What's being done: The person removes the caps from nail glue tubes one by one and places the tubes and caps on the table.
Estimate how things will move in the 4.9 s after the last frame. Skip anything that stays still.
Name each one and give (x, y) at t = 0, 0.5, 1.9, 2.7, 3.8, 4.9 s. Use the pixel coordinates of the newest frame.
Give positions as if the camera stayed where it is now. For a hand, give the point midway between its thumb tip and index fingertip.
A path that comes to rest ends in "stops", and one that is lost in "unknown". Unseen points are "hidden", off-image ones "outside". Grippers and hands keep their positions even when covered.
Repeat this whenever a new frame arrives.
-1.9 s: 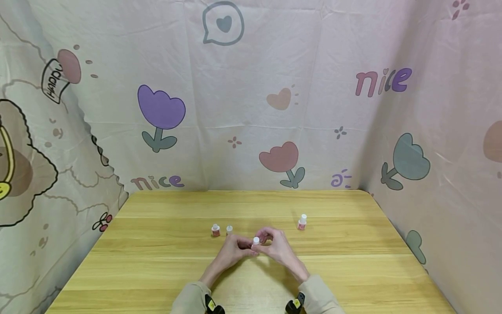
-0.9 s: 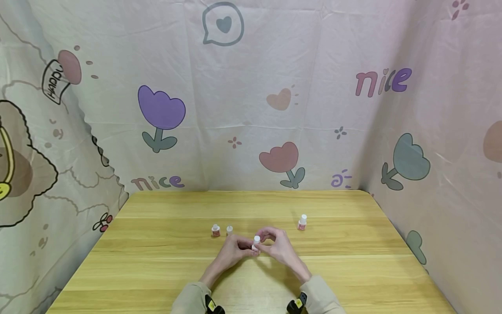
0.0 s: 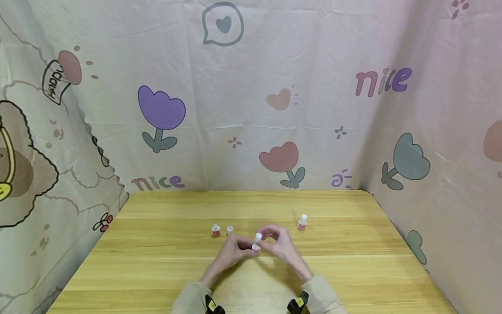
white glue cap with brush: (258, 237) (259, 236) (270, 227) (275, 224) stops
right hand: (252, 241) (253, 240) (264, 230) (271, 226) (268, 228) (269, 230)

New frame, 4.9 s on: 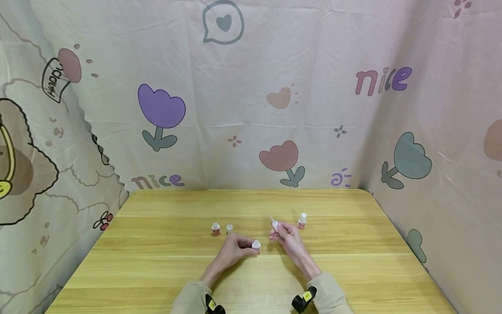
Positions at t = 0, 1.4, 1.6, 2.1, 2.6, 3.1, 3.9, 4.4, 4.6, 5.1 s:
small nail glue bottle with pink label: (256, 247) (255, 238) (255, 237) (255, 233) (256, 229) stops
white glue cap with brush: (275, 225) (269, 226) stops
left hand: (254, 253) (253, 242) (253, 241) (253, 236) (253, 232) (252, 229) stops

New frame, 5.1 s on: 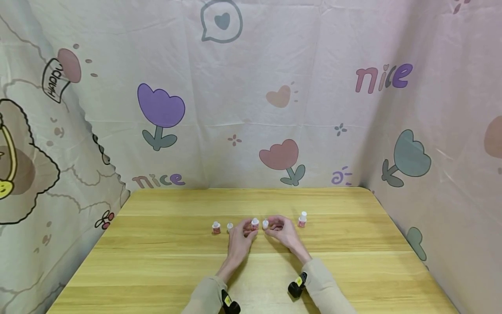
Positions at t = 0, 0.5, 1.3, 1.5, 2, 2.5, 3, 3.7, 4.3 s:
left hand: (250, 228) (249, 229) (250, 235) (254, 237) (259, 239) (269, 237) (282, 231) (295, 224) (298, 223)
right hand: (262, 228) (265, 230) (273, 232) (275, 232) (286, 232) (302, 232) (314, 231) (322, 232) (323, 232)

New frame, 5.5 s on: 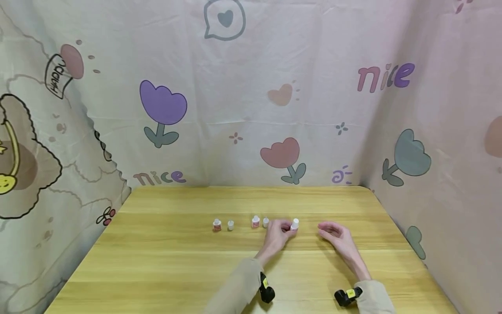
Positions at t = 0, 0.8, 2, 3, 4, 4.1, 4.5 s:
pink-label nail glue bottle with white cap: (294, 226) (271, 239) (264, 240) stops
left hand: (292, 232) (269, 246) (260, 247) stops
right hand: (316, 231) (292, 235) (269, 238) (258, 240) stops

